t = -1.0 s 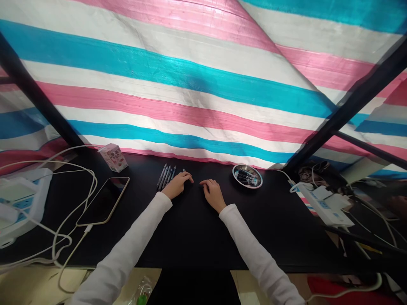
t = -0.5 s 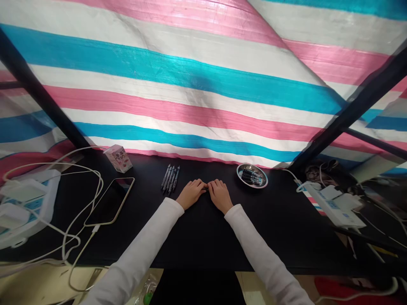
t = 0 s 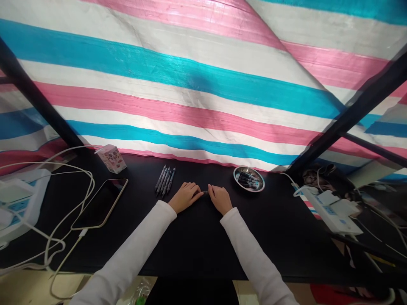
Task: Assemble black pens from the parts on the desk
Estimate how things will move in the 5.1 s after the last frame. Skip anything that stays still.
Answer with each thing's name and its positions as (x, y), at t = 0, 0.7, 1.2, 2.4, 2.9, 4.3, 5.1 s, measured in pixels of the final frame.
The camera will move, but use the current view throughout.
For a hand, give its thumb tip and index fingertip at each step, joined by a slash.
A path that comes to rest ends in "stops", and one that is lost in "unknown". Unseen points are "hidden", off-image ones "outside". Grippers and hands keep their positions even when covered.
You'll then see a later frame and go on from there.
black pen with clear barrel: (204, 192) (201, 190) (199, 188) (199, 188) (198, 187) (197, 182) (198, 182)
left hand: (202, 194)/(199, 195) (197, 191)/(195, 195) (197, 189)/(195, 191) (197, 189)/(196, 193) (194, 188)/(194, 192) (199, 187)/(198, 187) (196, 185)/(196, 186)
right hand: (209, 186)/(210, 194) (206, 186)/(206, 190) (207, 189)/(205, 190) (205, 190)/(205, 184) (214, 184)/(211, 186) (212, 187)/(210, 185) (216, 183)/(213, 179)

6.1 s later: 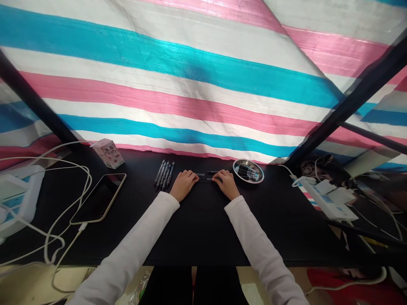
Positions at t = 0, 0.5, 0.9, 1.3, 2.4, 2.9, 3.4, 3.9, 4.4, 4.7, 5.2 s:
black pen with clear barrel: hidden hidden hidden hidden (165, 169) (188, 172) (195, 176) (199, 182) stops
left hand: (198, 179)/(197, 180) (197, 176)/(199, 173) (197, 175)/(200, 171) (180, 177)/(179, 173) (173, 174)/(171, 171) (195, 177)/(194, 175) (197, 178)/(193, 169) (193, 184)/(196, 188) stops
right hand: (213, 179)/(213, 179) (211, 172)/(210, 172) (211, 172)/(211, 173) (244, 172)/(243, 174) (243, 168)/(240, 169) (204, 182)/(202, 174) (206, 182)/(204, 184) (206, 184)/(205, 183) (207, 183)/(207, 185) (204, 186)/(206, 178) (207, 184)/(207, 181)

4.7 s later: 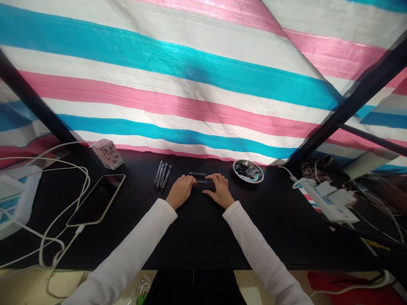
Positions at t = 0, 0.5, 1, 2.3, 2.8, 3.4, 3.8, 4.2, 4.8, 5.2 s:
left hand: (194, 182)/(195, 185) (193, 182)/(195, 187) (193, 183)/(194, 187) (194, 180)/(196, 174) (197, 184)/(198, 185) (187, 178)/(188, 180) (190, 179)/(191, 182) (191, 180)/(195, 180) (190, 178)/(192, 178) (193, 180)/(196, 180)
right hand: (205, 187)/(206, 179) (207, 185)/(207, 182) (208, 184)/(206, 183) (217, 181)/(212, 178) (211, 183)/(207, 181) (219, 179)/(214, 176) (218, 180)/(213, 177) (223, 178)/(217, 175) (214, 182)/(210, 176) (211, 182)/(208, 182)

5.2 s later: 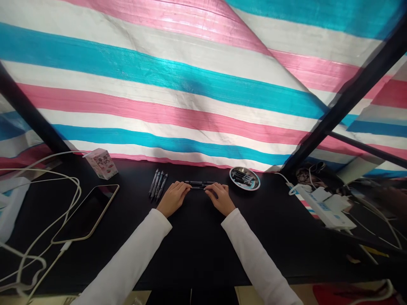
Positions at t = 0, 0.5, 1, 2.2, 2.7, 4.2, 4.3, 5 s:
black pen with clear barrel: hidden hidden hidden (163, 176) (191, 183) (196, 187) stops
left hand: (189, 189)/(192, 189) (190, 190)/(191, 191) (192, 186)/(194, 180) (170, 181)/(169, 177) (195, 185)/(190, 178) (192, 188)/(193, 192) stops
right hand: (208, 191)/(205, 191) (241, 178)/(239, 179) (212, 180)/(210, 173) (209, 189)/(204, 185) (204, 190)/(200, 190) (205, 190)/(204, 187) (206, 189)/(205, 191) (204, 191)/(203, 192)

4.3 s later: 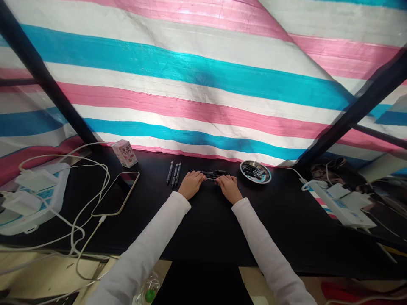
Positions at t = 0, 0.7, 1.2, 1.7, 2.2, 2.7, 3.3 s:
right hand: (217, 180)/(216, 182) (216, 182)/(214, 182) (228, 178)/(225, 176) (228, 178)/(225, 176) (220, 181)/(218, 179) (230, 176)/(228, 174) (258, 175)/(253, 172)

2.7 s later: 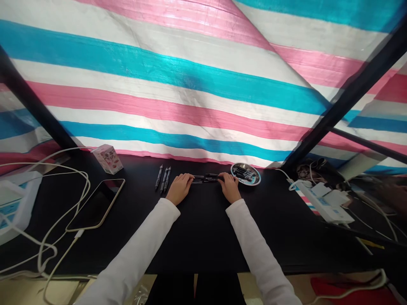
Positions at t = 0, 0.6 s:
right hand: (221, 179)/(219, 177) (248, 177)/(243, 174)

